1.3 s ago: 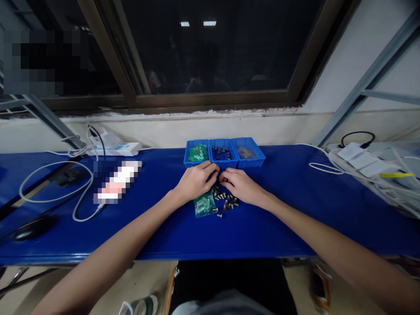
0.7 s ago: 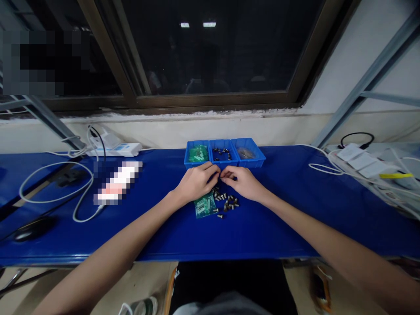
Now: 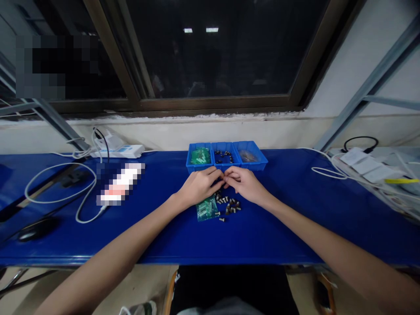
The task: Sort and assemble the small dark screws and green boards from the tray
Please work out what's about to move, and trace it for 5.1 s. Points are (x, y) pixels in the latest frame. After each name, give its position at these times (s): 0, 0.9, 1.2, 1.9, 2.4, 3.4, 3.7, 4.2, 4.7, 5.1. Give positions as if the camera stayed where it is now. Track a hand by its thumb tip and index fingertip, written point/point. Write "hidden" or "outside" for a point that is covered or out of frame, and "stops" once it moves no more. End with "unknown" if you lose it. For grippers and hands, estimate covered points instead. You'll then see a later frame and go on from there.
left hand: (223, 182)/(222, 180) (220, 177)/(220, 179) (220, 176)/(219, 181) (223, 178)/(220, 179) (220, 177)/(224, 174) (222, 177)/(221, 175) (220, 176)/(224, 175) (226, 180)/(224, 180) (220, 173)/(221, 175) (221, 178)/(222, 177)

